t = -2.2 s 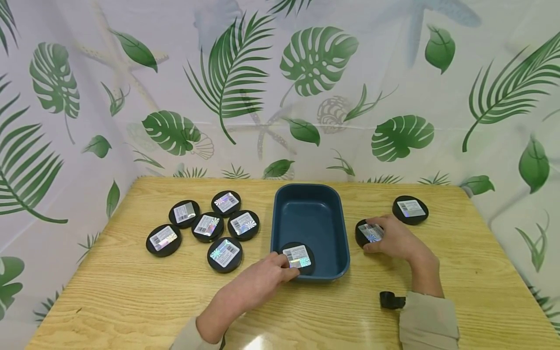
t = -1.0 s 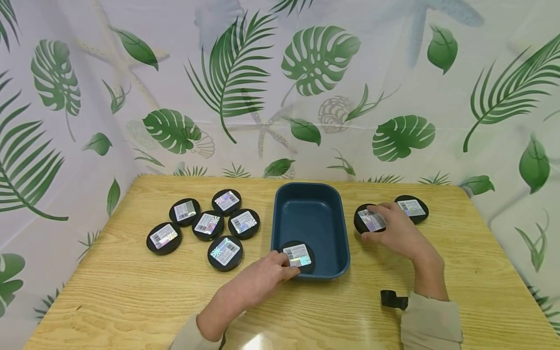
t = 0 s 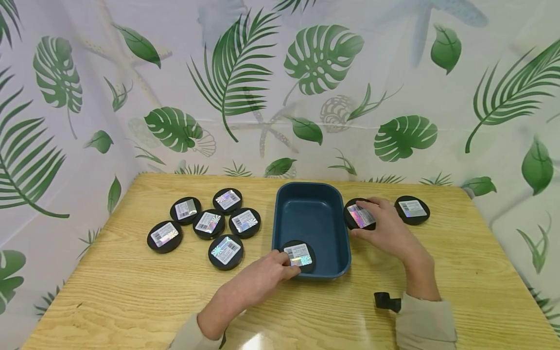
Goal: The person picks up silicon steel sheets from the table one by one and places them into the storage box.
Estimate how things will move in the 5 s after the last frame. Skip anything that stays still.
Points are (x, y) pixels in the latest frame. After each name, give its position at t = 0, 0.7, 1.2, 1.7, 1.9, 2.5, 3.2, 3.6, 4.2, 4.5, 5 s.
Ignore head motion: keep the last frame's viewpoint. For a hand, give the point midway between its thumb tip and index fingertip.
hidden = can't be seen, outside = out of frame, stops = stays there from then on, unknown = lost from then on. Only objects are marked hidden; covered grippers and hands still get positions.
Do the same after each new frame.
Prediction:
black round disc with holographic label: (360, 215) (345, 211) (336, 210) (326, 211) (321, 212) (313, 216) (310, 220) (307, 220) (301, 217) (297, 212) (293, 212)
right hand: (357, 214) (343, 210) (336, 210) (326, 211) (322, 212) (316, 216) (312, 220) (309, 218) (302, 215) (300, 210) (297, 211)

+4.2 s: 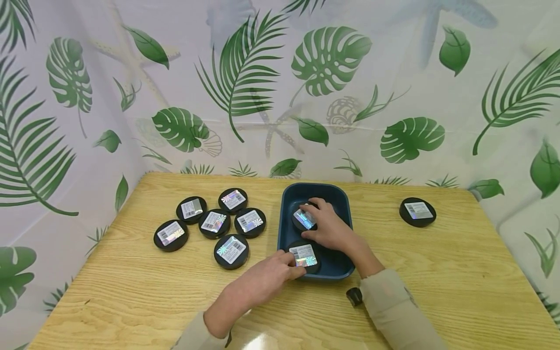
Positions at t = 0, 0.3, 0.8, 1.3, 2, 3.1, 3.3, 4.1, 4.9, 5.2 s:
black round disc with holographic label: (306, 218) (302, 212) (298, 213) (297, 212) (298, 210) stops
right hand: (307, 216) (305, 211) (302, 211) (302, 213) (305, 212) (305, 211) (305, 211) (306, 210) (307, 206) (306, 200)

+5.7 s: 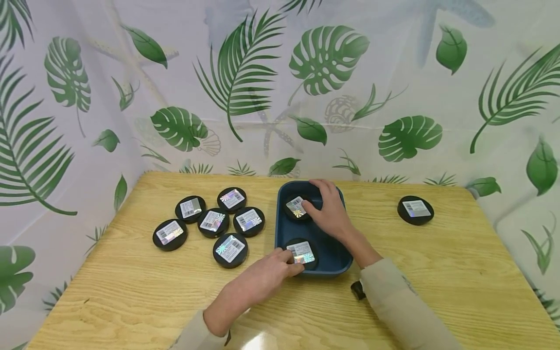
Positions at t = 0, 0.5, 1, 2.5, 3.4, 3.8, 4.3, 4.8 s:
black round disc with holographic label: (416, 209) (416, 209) (416, 209) (412, 208) (412, 210) (410, 215) (406, 219) (406, 219)
right hand: (313, 190) (350, 181) (382, 185) (410, 195) (412, 203) (411, 210) (407, 214) (403, 212)

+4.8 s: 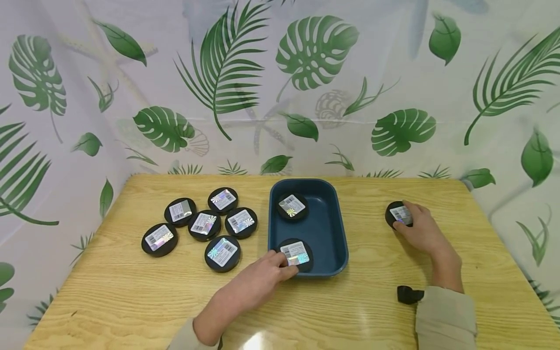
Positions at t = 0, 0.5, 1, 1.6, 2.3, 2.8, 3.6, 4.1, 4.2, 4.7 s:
black round disc with holographic label: (400, 215) (399, 215) (398, 215) (399, 217) (395, 220) (393, 224) (386, 229) (381, 230) (380, 230) (373, 232)
right hand: (397, 208) (396, 209) (394, 208) (389, 212) (385, 217) (383, 220) (378, 227) (373, 227) (373, 227) (368, 227)

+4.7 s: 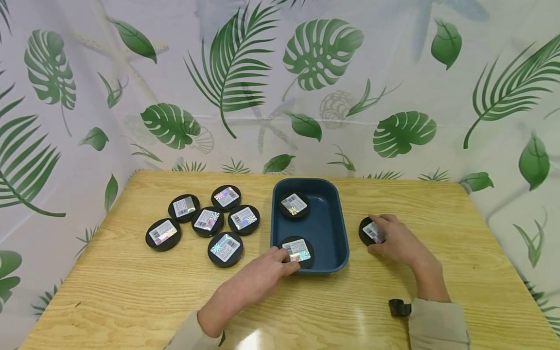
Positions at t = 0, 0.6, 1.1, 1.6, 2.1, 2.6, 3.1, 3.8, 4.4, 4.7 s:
black round disc with holographic label: (374, 231) (372, 231) (372, 231) (370, 233) (367, 233) (364, 225) (360, 218) (352, 218) (340, 221) (333, 224)
right hand: (368, 227) (365, 227) (366, 227) (363, 229) (361, 228) (360, 220) (357, 214) (348, 215) (337, 219) (332, 221)

